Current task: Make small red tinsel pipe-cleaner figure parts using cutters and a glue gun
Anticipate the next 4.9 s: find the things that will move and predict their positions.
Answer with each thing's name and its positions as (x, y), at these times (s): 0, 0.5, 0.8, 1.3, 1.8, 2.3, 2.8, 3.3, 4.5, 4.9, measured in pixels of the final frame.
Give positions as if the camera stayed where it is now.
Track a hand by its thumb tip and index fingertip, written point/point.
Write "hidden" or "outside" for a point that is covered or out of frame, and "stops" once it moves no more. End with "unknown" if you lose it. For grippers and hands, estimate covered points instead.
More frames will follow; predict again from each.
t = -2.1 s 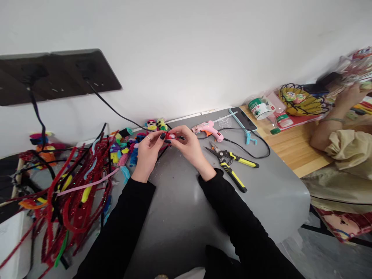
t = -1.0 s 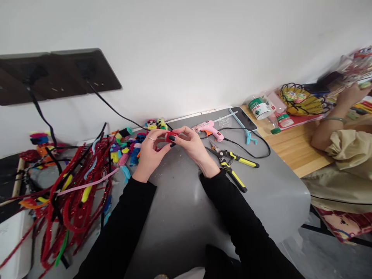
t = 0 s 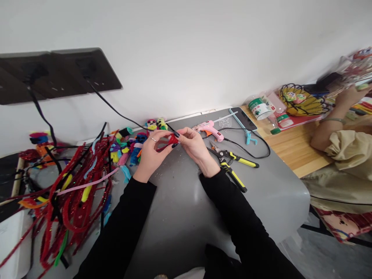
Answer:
pink glue gun: (208, 129) (208, 129) (208, 129) (208, 129) (205, 126) (212, 122) (195, 114) (192, 117) stops
left hand: (173, 143)/(173, 135) (172, 141)/(171, 133) (172, 141)/(171, 133) (173, 139)/(171, 131) (170, 137)/(166, 130) stops
right hand: (175, 135)/(178, 135) (173, 135)/(174, 135) (172, 135)/(175, 133) (171, 131)/(178, 137) (200, 125)/(205, 121) (215, 128)/(220, 125) (199, 125)/(202, 117) (196, 126)/(199, 117) stops

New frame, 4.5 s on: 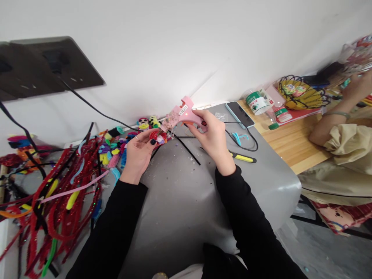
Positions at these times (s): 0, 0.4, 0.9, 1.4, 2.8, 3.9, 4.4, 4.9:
pink glue gun: (182, 114) (182, 114) (182, 113) (195, 109) (207, 124) stops
left hand: (158, 138)/(155, 131) (157, 138)/(155, 131) (158, 138)/(154, 130) (158, 137)/(154, 131) (162, 140)/(160, 130) (166, 144)/(164, 130) stops
right hand: (187, 123)/(190, 115) (188, 123)/(190, 115) (189, 122)/(190, 114) (199, 119)/(201, 111) (165, 143)/(163, 134) (165, 143)/(164, 138) stops

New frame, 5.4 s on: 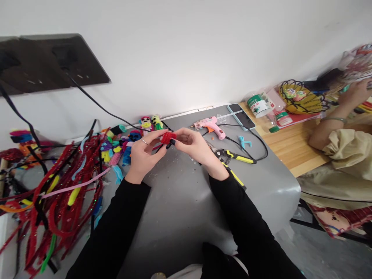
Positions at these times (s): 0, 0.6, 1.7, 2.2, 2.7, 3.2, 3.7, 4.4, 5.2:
right hand: (170, 143)/(171, 139) (169, 140)/(168, 138) (169, 141)/(169, 138) (168, 141)/(169, 139) (169, 142)/(171, 140) (170, 143)/(172, 140) (170, 143)/(172, 140) (172, 138)/(169, 137) (171, 142)/(172, 131)

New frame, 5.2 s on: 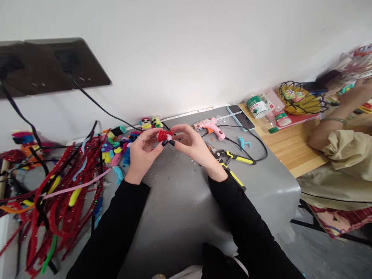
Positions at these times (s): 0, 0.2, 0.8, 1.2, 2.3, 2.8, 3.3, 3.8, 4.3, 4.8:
red tinsel pipe-cleaner figure: (164, 136) (165, 136) (167, 139) (160, 136) (158, 137) (150, 134) (152, 135) (156, 137) (158, 136) (163, 138)
long black pipe cleaner: hidden hidden hidden hidden hidden (152, 145) (152, 145) (158, 151) (192, 80) (188, 116)
left hand: (168, 141)/(162, 130) (168, 141)/(162, 130) (166, 144)/(166, 133) (159, 142)/(156, 129) (158, 143)/(154, 129) (154, 139)/(146, 126) (153, 140)/(147, 126) (156, 142)/(152, 129) (158, 144)/(154, 129) (160, 143)/(164, 132)
right hand: (171, 143)/(172, 132) (171, 141)/(172, 132) (189, 133)/(188, 125) (200, 137)/(190, 134) (200, 144)/(196, 147) (184, 148)/(178, 150) (158, 161)/(160, 166) (172, 154)/(169, 157) (211, 125)/(210, 123) (180, 129)/(176, 125)

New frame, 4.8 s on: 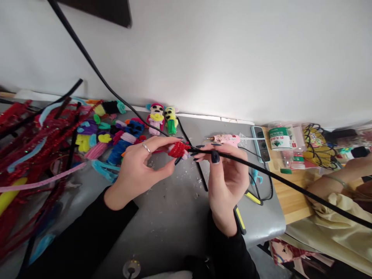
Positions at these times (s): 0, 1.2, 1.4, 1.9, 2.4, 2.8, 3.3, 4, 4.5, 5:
long black pipe cleaner: (282, 181) (252, 205) (267, 205) (237, 216) (239, 214) (249, 217) (244, 213) (261, 218) (256, 214) (251, 218)
right hand: (215, 155)/(216, 152) (202, 156)/(203, 160) (196, 160)/(198, 167) (191, 163)/(195, 172) (194, 161)/(199, 171) (191, 162)/(197, 172) (197, 158)/(204, 169) (190, 163)/(199, 173) (194, 160)/(200, 169) (197, 157)/(202, 167)

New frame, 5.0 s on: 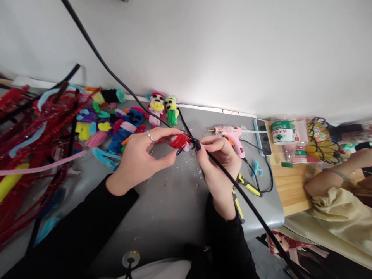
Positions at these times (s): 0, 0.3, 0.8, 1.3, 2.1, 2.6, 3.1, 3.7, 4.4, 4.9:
red tinsel pipe-cleaner figure: (181, 142) (180, 142) (180, 142) (180, 143) (185, 150) (186, 151) (178, 139) (177, 141) (173, 136) (175, 137)
long black pipe cleaner: (250, 204) (253, 205) (265, 203) (265, 204) (259, 157) (169, 117) (165, 124) stops
left hand: (174, 148)/(183, 136) (175, 149)/(184, 136) (174, 149)/(184, 136) (173, 149)/(183, 136) (177, 156)/(187, 144) (180, 159)/(191, 148) (178, 148)/(180, 129) (176, 145)/(175, 128) (172, 141)/(171, 126) (175, 140)/(170, 130)
right hand: (197, 146)/(202, 156) (196, 146)/(202, 155) (192, 149)/(199, 158) (200, 142)/(205, 150) (226, 133)/(218, 134) (220, 128)/(212, 129) (209, 130)/(206, 115) (184, 149)/(185, 135) (195, 145)/(189, 142) (189, 145)/(182, 147)

